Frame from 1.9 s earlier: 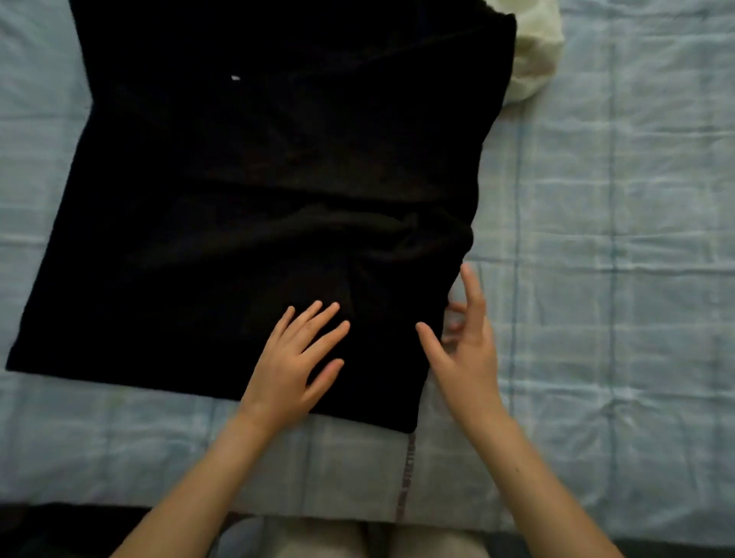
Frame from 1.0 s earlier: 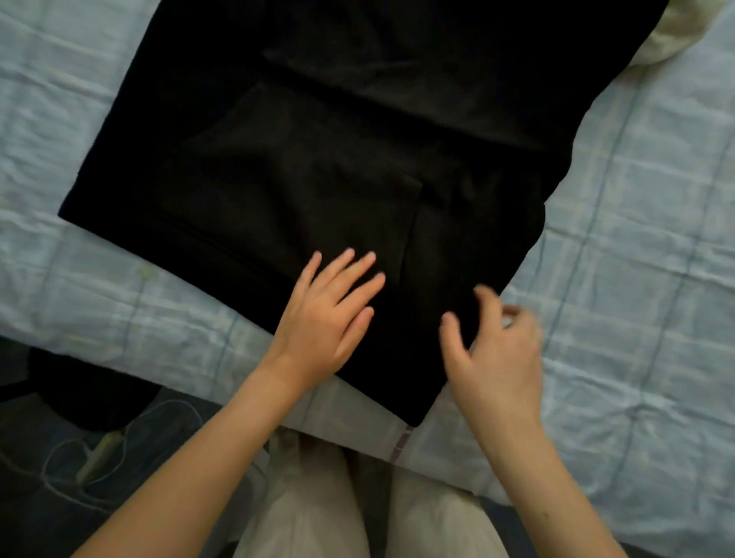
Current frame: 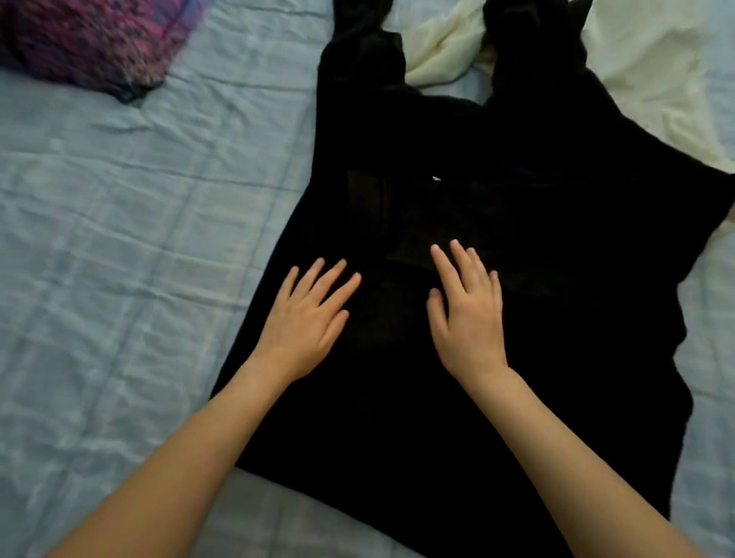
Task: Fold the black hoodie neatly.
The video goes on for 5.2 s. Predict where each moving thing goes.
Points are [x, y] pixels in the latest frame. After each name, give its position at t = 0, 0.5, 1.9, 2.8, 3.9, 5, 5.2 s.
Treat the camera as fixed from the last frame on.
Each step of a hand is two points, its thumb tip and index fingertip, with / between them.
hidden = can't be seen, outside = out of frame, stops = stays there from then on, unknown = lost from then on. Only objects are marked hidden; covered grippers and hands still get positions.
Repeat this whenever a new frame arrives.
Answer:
black hoodie: [471, 288] [447, 251] [445, 235] [467, 265] [502, 320] [484, 298] [487, 286]
left hand: [346, 313]/[355, 279] [324, 180]/[321, 151] [336, 181]/[327, 150] [362, 192]/[363, 157] [456, 350]/[469, 290] [383, 233]/[375, 198] [347, 186]/[342, 179]
right hand: [436, 290]/[441, 247] [384, 184]/[394, 146] [470, 201]/[476, 139] [495, 191]/[474, 164] [468, 288]/[459, 253] [539, 268]/[553, 241] [545, 241]/[563, 207]

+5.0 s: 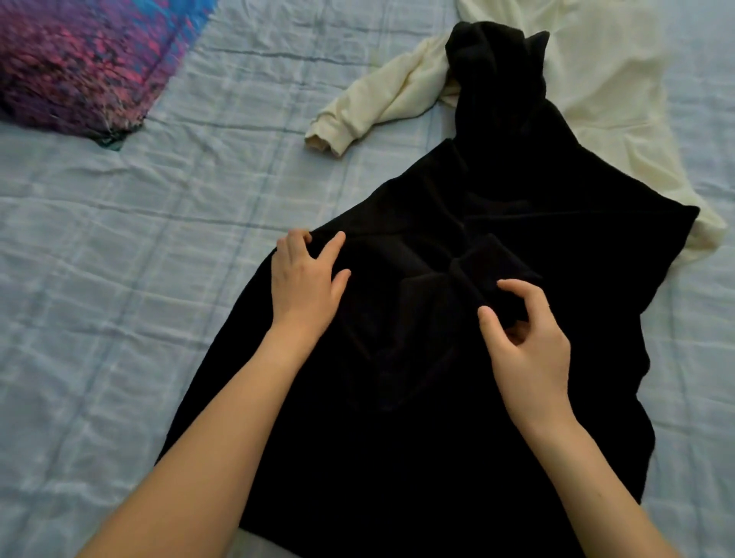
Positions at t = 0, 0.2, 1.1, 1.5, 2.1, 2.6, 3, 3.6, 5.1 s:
black hoodie: [436, 334] [435, 324] [435, 308] [434, 291] [435, 312] [436, 316] [444, 306] [464, 253] [448, 315]
left hand: [343, 268]/[334, 234] [305, 224]/[301, 217] [374, 214]/[386, 199] [346, 160]/[360, 120] [335, 265]/[345, 242] [383, 259]/[389, 233] [414, 250]/[425, 220] [458, 126]/[459, 85] [439, 190]/[464, 146]
right hand: [484, 307]/[498, 279] [485, 282]/[496, 251] [468, 271]/[474, 261] [488, 223]/[507, 197] [502, 315]/[498, 278] [501, 308]/[499, 274] [501, 277]/[502, 242] [537, 155]/[541, 118] [531, 197]/[540, 160]

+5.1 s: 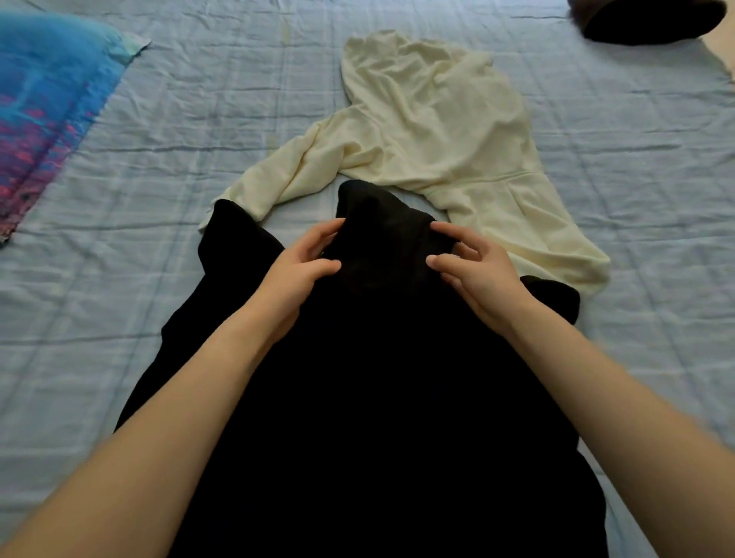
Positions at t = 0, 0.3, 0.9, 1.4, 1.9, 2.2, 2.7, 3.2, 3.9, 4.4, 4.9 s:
black hoodie: [367, 403] [362, 471] [352, 497] [346, 491] [344, 482] [357, 467] [364, 383] [376, 362] [357, 425] [363, 393] [358, 363]
left hand: [336, 270]/[351, 225] [312, 395]/[328, 345] [336, 367]/[303, 301] [270, 514]/[305, 508] [324, 521]/[323, 537] [316, 345]/[293, 318] [310, 276]/[313, 226] [363, 247]/[360, 219] [379, 392]/[365, 343] [361, 280]/[360, 247] [336, 255]/[351, 222]
right hand: [426, 264]/[428, 227] [422, 408]/[421, 357] [381, 382]/[381, 332] [429, 432]/[403, 421] [379, 471]/[376, 413] [437, 351]/[469, 322] [445, 299]/[461, 248] [449, 252]/[462, 229] [394, 384]/[401, 343] [421, 283]/[422, 253] [420, 269]/[402, 234]

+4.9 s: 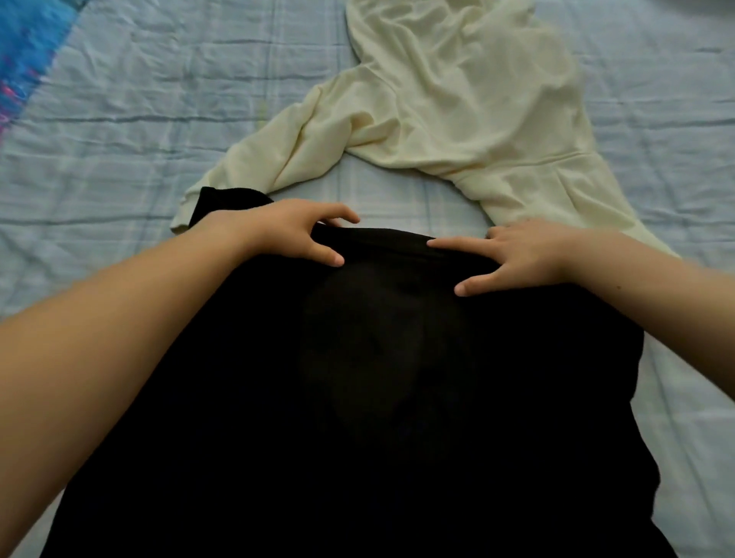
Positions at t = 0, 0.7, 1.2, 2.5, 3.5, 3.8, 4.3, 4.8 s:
black hoodie: [373, 403] [374, 550] outside outside outside outside outside outside
left hand: [344, 262]/[362, 219] [295, 360]/[319, 315] outside outside outside outside outside outside
right hand: [455, 286]/[428, 236] [558, 406]/[505, 330] outside outside outside outside outside outside

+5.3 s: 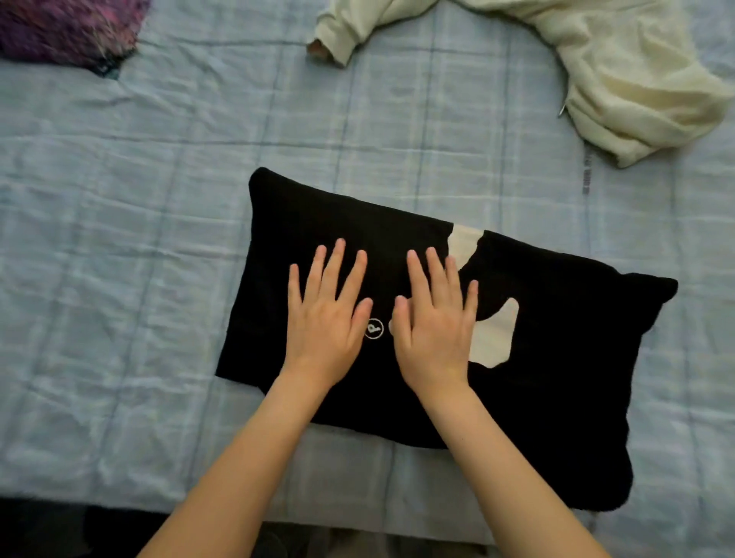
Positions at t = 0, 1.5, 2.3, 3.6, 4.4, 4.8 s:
black hoodie: [442, 339] [440, 338] [567, 364] [569, 366] hidden hidden
left hand: [365, 298]/[356, 254] [358, 313]/[345, 212] [653, 404]/[680, 324] [520, 364]/[485, 291] unknown
right hand: [406, 296]/[418, 255] [380, 287]/[383, 220] [661, 378]/[668, 326] [606, 388]/[661, 348] unknown

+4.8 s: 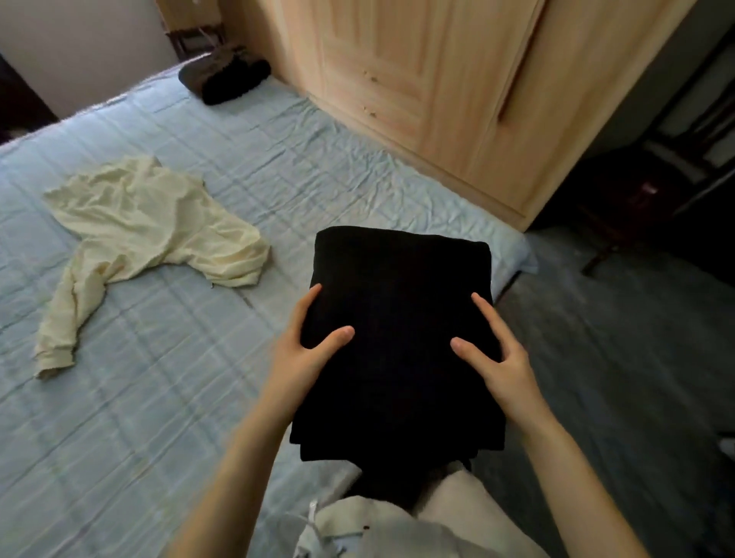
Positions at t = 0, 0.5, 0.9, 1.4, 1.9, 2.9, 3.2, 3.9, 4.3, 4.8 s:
black hoodie: [400, 345] [639, 244] [621, 149] [600, 75] [556, 51] outside outside [215, 6] [214, 50] [212, 50]
left hand: [351, 329]/[324, 282] [622, 209]/[592, 179] [600, 119]/[578, 98] [591, 50]/[560, 43] [550, 38]/[526, 34] outside outside [217, 4]/[205, 13] [223, 43]/[217, 53] [213, 54]/[204, 60]
right hand: [452, 340]/[471, 292] [702, 230]/[725, 197] [668, 125]/[678, 100] [629, 48]/[628, 27] [571, 17]/outside outside outside outside [208, 36]/[192, 37] [205, 54]/[194, 60]

